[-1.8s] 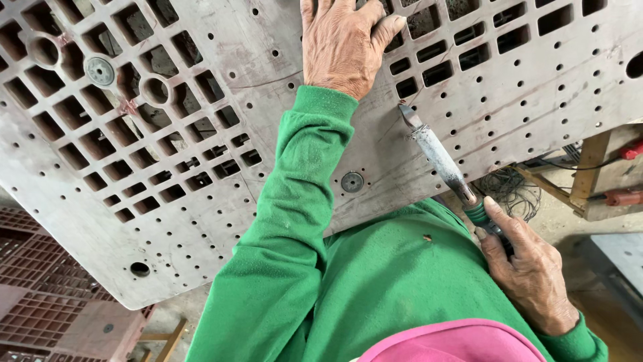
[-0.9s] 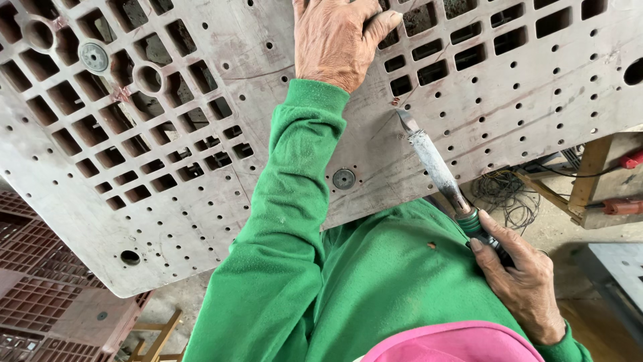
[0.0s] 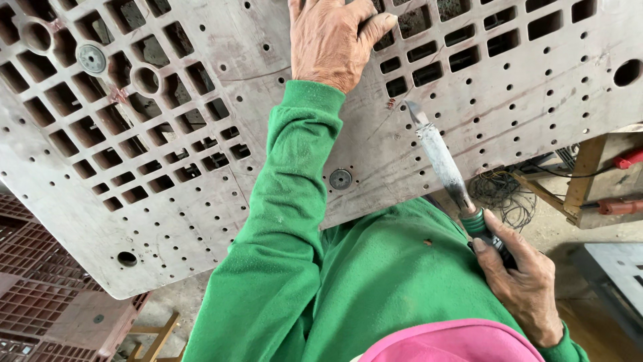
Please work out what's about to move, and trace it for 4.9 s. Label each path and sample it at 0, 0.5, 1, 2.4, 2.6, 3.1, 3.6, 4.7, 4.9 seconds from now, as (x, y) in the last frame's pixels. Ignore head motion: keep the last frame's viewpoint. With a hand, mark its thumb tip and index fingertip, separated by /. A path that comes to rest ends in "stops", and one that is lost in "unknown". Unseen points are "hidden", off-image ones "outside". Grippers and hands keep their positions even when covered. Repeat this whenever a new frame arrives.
soldering iron with green and black handle: (461, 196) (450, 199) (442, 206) (434, 235) (433, 226) (439, 208) (445, 203) (441, 208) (442, 210)
left hand: (397, 23)/(369, 21) (396, 24)/(368, 23) (406, 30)/(378, 33) (403, 25)/(385, 10) stops
right hand: (477, 246)/(490, 216) (465, 247)/(477, 213) (452, 251)/(467, 219) (436, 281)/(434, 262) (442, 274)/(437, 247) (448, 263)/(462, 222) (461, 256)/(463, 224) (456, 261)/(464, 221) (457, 260)/(463, 223)

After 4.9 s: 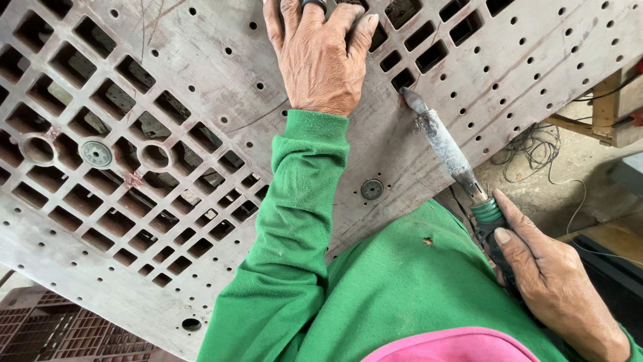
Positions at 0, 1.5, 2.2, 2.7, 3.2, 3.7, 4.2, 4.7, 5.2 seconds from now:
soldering iron with green and black handle: (472, 187) (470, 184) (476, 186) (478, 194) (480, 190) (471, 198) (494, 181) (525, 125) (537, 88)
right hand: (501, 236)/(499, 195) (506, 233)/(497, 193) (506, 231)/(505, 191) (507, 240)/(501, 197) (505, 237)/(505, 197) (502, 243)/(500, 198) (521, 255)/(536, 186) (570, 156)/(568, 142) (588, 83)/(606, 92)

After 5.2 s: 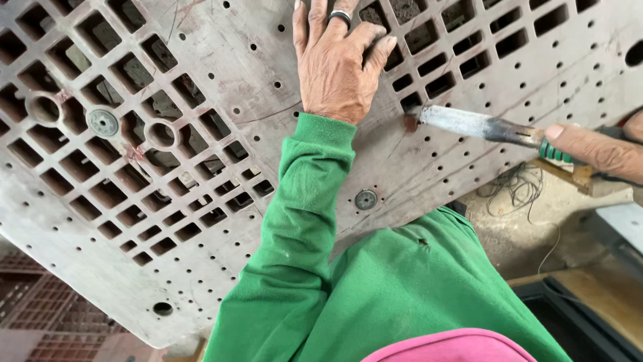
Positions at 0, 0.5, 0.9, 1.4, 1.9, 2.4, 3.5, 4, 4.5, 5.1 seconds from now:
soldering iron with green and black handle: (522, 136) (519, 124) (523, 146) (511, 180) (496, 166) (495, 171) (495, 167) (497, 179) (485, 158) (473, 159)
left hand: (398, 32)/(381, 27) (381, 32)/(371, 22) (382, 33)/(373, 24) (376, 30)/(364, 19) (375, 27)/(363, 16) (373, 26)/(361, 14) (371, 26)/(360, 15) (369, 28)/(357, 16) (367, 29)/(356, 15) (376, 32)/(384, 9)
right hand: (567, 140)/(579, 152) (610, 168)/(568, 122) (610, 199)/(575, 153) (556, 231)/(547, 190) (543, 223)/(532, 181) (540, 223)/(526, 182) (542, 223)/(526, 182) (540, 225)/(528, 187) (528, 208)/(516, 165) (502, 217)/(507, 173)

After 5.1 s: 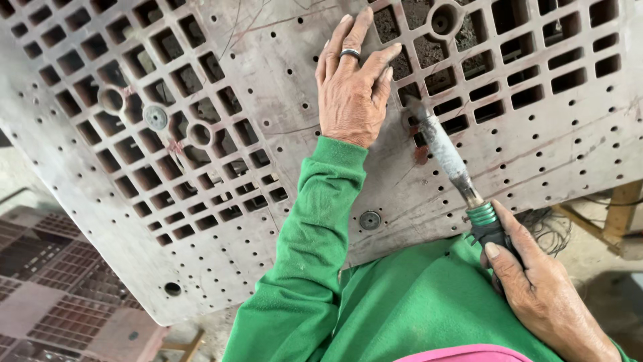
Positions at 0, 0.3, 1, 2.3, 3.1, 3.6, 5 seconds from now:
soldering iron with green and black handle: (469, 193) (473, 200) (451, 203) (452, 207) (455, 217) (455, 215) (484, 193)
right hand: (493, 251)/(501, 209) (501, 260)/(503, 223) (471, 264)/(476, 229) (472, 263)/(480, 225) (476, 270)/(484, 234) (474, 270)/(482, 233) (505, 251)/(518, 205)

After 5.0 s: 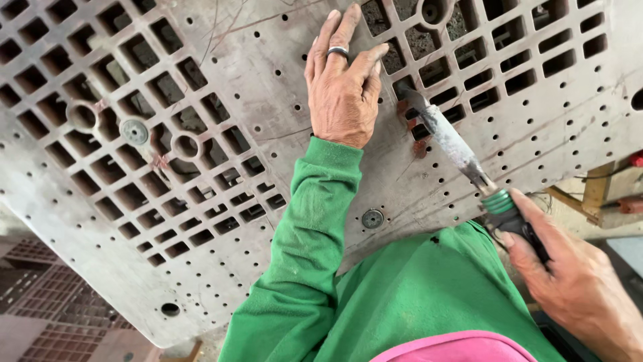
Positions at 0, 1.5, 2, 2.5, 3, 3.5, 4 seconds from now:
soldering iron with green and black handle: (483, 183) (543, 171) (511, 164) (527, 154) (557, 100) (562, 49) (560, 48)
left hand: (377, 62)/(383, 49) (367, 63)/(371, 46) (364, 68)/(369, 51) (364, 68)/(368, 53) (359, 98)/(356, 76) (437, 132)/(409, 117) (389, 123)/(326, 113)
right hand: (508, 240)/(518, 192) (597, 231)/(587, 179) (581, 215)/(560, 175) (597, 192)/(572, 156) (631, 133)/(597, 98) (601, 95)/(576, 54) (599, 94)/(581, 46)

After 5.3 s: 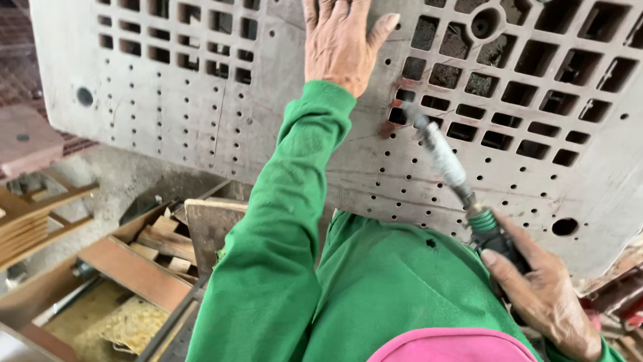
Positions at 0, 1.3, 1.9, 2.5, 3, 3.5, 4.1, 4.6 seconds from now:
soldering iron with green and black handle: (468, 199) (460, 172) (443, 136) outside outside outside (524, 144) (587, 143)
right hand: (485, 255)/(499, 214) (444, 224)/(462, 203) (421, 176)/(446, 158) (456, 74)/(491, 40) outside outside (544, 91)/(537, 103) (565, 121)/(558, 136)

